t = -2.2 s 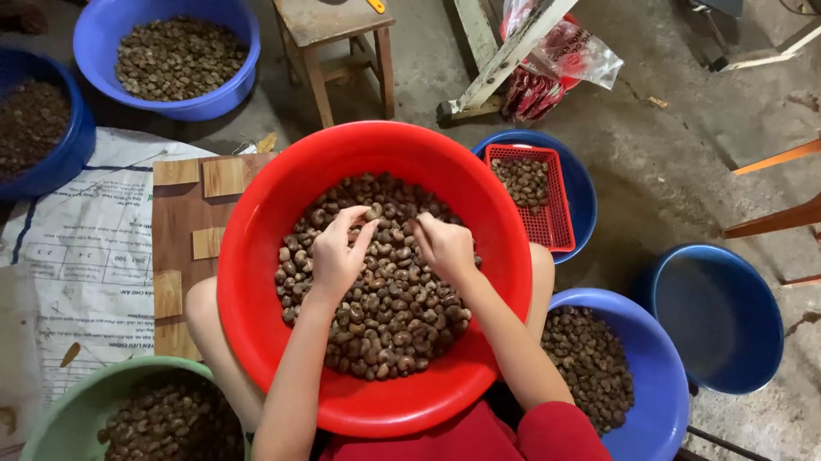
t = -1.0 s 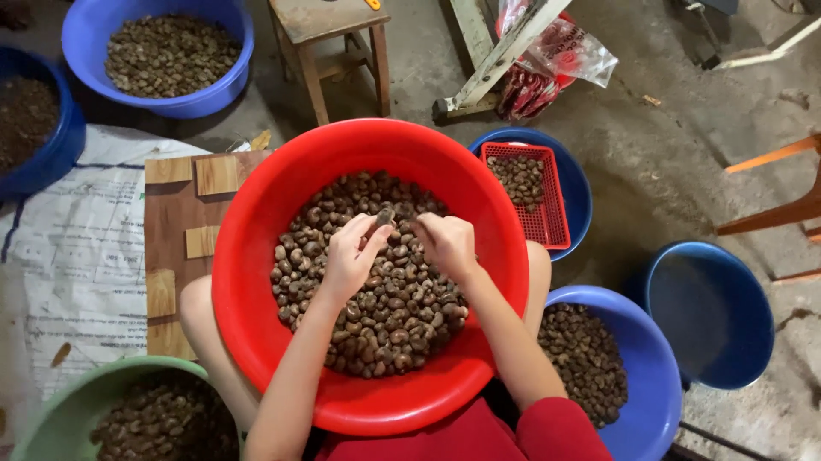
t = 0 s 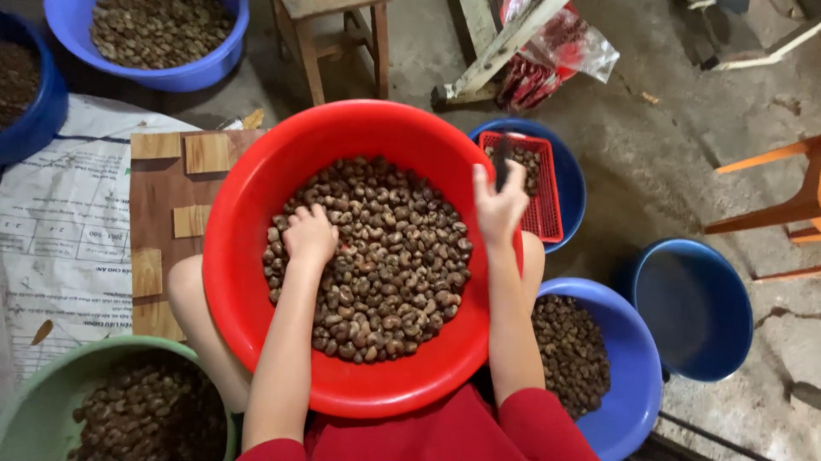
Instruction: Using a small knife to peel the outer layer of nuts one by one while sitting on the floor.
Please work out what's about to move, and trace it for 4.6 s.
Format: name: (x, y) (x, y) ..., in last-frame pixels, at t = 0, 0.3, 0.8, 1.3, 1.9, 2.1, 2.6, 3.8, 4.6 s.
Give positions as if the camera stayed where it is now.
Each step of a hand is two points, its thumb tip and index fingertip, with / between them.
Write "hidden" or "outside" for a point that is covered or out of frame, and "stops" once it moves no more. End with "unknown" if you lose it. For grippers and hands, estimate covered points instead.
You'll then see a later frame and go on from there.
small dark knife: (500, 164) (452, 170) (410, 198) (404, 216) (401, 210) (399, 210) (414, 193) (400, 197) (411, 195)
brown cashew nut: hidden hidden (385, 220) (382, 204) (373, 202) (376, 206) (390, 217) (383, 217) (387, 224)
left hand: (334, 229)/(312, 211) (350, 233)/(338, 221) (388, 230)/(391, 208) (380, 216)/(387, 214) (376, 213)/(376, 212) (380, 217)/(376, 211) (395, 229)/(393, 214) (390, 228)/(392, 216) (393, 232)/(391, 229)
right hand: (477, 165)/(499, 162) (443, 182)/(454, 183) (393, 220)/(395, 214) (400, 217)/(402, 218) (404, 211)/(418, 222) (399, 212)/(414, 221) (396, 212)/(400, 217) (397, 217)/(389, 215) (389, 223)/(396, 209)

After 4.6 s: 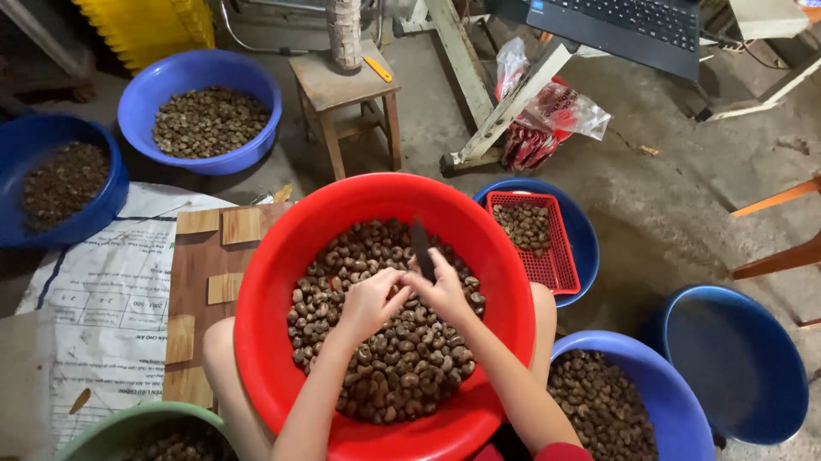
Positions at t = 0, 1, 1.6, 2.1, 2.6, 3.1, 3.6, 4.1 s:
small dark knife: (422, 251) (479, 205) (423, 236) (407, 241) (399, 245) (398, 248) (405, 247) (399, 251)
brown cashew nut: hidden hidden (387, 277) (389, 258) (369, 251) (375, 253) (389, 271) (380, 257)
left hand: (407, 285)/(405, 282) (390, 304)/(380, 294) (393, 290)/(391, 281) (383, 265)/(394, 262) (364, 260)/(377, 259) (372, 265)/(381, 261) (392, 280)/(392, 271) (379, 262)/(382, 256)
right hand: (404, 277)/(409, 264) (465, 213)/(473, 217) (414, 251)/(419, 249) (396, 259)/(396, 254) (406, 255)/(410, 257) (405, 259)/(412, 260) (392, 264)/(399, 266) (399, 260)/(401, 258)

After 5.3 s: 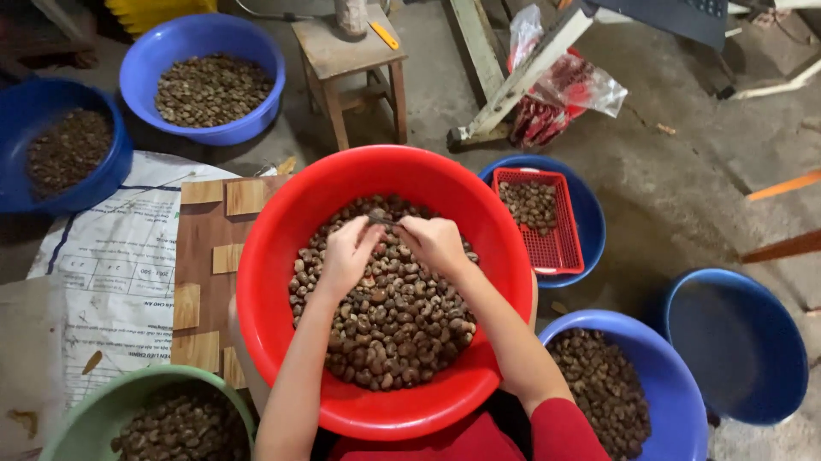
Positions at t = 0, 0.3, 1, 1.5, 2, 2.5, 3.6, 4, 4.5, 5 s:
small dark knife: (391, 223) (402, 217) (552, 170) (448, 191) (418, 210) (412, 215) (413, 216) (417, 213) (411, 222) (414, 220)
left hand: (379, 228)/(384, 226) (371, 225)/(377, 229) (390, 276)/(375, 260) (392, 280)/(392, 272) (394, 238)/(391, 229) (395, 239)/(396, 226) (400, 246)/(399, 233) (405, 248)/(400, 248) (384, 231)/(399, 241) (376, 229)/(389, 243)
right hand: (398, 226)/(404, 229) (401, 221)/(413, 228) (509, 174)/(535, 173) (433, 201)/(443, 194) (409, 226)/(413, 222) (402, 229)/(404, 227) (412, 226)/(414, 235) (411, 225)/(412, 240) (417, 232)/(412, 235) (419, 229)/(422, 230)

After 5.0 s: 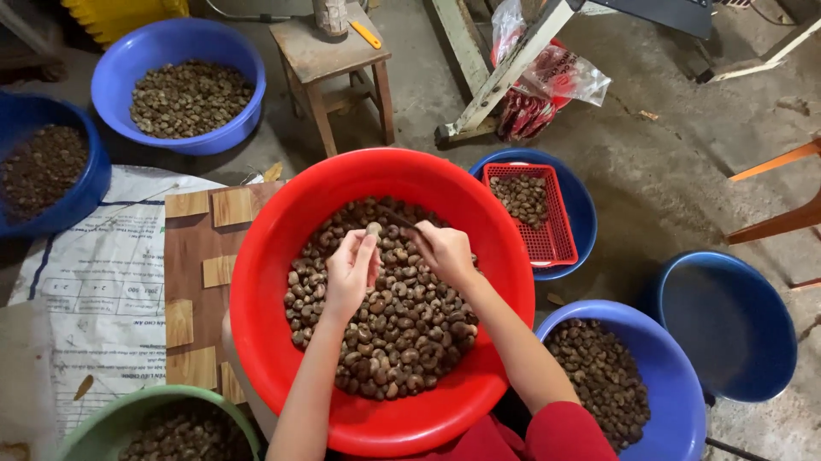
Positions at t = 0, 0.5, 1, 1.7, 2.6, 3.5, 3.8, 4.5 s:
small dark knife: (407, 224) (401, 225) (410, 215) (403, 215) (488, 176) (400, 211) (388, 221) (394, 201)
brown cashew nut: (373, 229) (390, 249) (391, 234) (383, 230) hidden hidden hidden hidden
brown cashew nut: hidden hidden hidden hidden hidden (384, 225) (374, 227) (372, 208)
left hand: (369, 235)/(382, 249) (405, 264)/(400, 255) (395, 242)/(394, 225) (380, 235)/(386, 233) (392, 282)/(374, 270) (375, 226)/(375, 217) (377, 231)/(374, 218) (369, 220)/(368, 209)
right hand: (412, 233)/(416, 234) (396, 243)/(393, 240) (398, 234)/(397, 232) (410, 226)/(420, 231) (462, 185)/(478, 185) (403, 222)/(404, 223) (394, 231)/(395, 223) (405, 212)/(416, 218)

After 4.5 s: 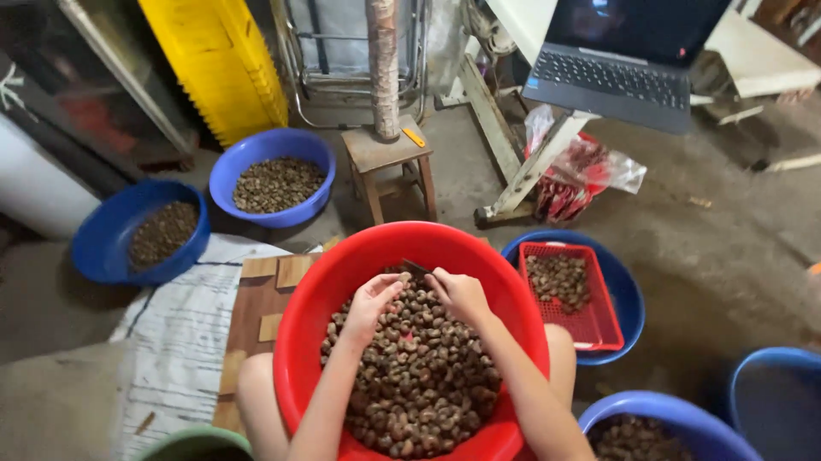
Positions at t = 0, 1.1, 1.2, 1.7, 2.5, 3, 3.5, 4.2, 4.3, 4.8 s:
small dark knife: (422, 270) (430, 294) (427, 292) (432, 285) (417, 293) (426, 296) (434, 294) (436, 279) (434, 281) (545, 255)
brown cashew nut: (404, 277) (411, 289) (404, 288) (419, 302) (407, 297) (408, 295) (410, 293) (419, 296) (417, 301) hidden
left hand: (400, 286)/(401, 278) (413, 293)/(411, 285) (408, 294)/(405, 284) (423, 314)/(422, 301) (407, 301)/(412, 300) (404, 301)/(412, 302) (407, 300)/(407, 297) (420, 306)/(415, 299) (424, 305)/(421, 303) (441, 359)/(422, 345)
right hand: (431, 279)/(440, 286) (432, 296)/(432, 301) (432, 297)/(441, 302) (426, 299)/(430, 302) (425, 300)/(435, 310) (428, 298)/(436, 304) (435, 298)/(441, 297) (425, 294)/(430, 291) (411, 303)/(419, 300) (516, 255)/(534, 252)

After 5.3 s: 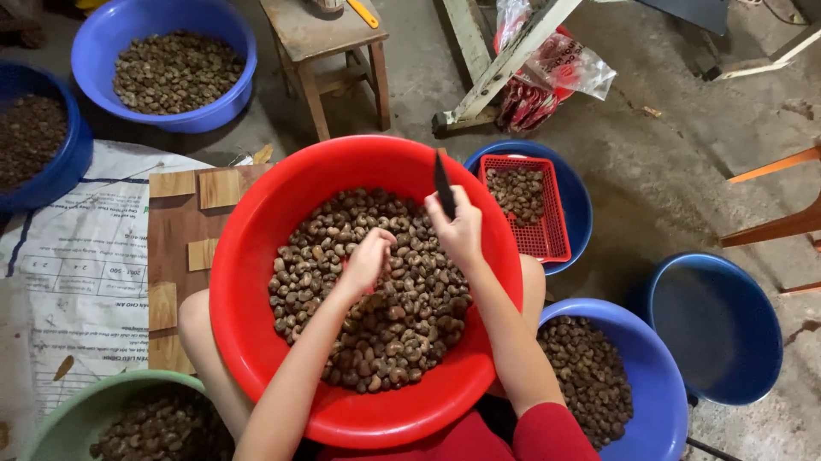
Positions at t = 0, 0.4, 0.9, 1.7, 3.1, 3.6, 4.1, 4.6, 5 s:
small dark knife: (444, 186) (388, 217) (402, 209) (400, 216) (396, 222) (391, 222) (401, 214) (387, 225) (390, 219)
brown cashew nut: (389, 241) (375, 225) (379, 225) (376, 231) (366, 222) (375, 233) (381, 235) (373, 232) (373, 235)
left hand: (386, 241)/(394, 242) (372, 228)/(374, 218) (378, 236)/(379, 224) (375, 242)/(375, 229) (364, 232)/(374, 237) (373, 243)/(377, 246) (382, 244)/(377, 233) (376, 237)/(375, 234) (375, 241)/(374, 239)
right hand: (427, 199)/(432, 199) (382, 232)/(383, 223) (394, 222)/(393, 226) (405, 226)/(418, 233) (398, 228)/(404, 230) (397, 229)/(407, 239) (391, 233)/(389, 234) (392, 232)/(400, 241) (397, 228)/(406, 241)

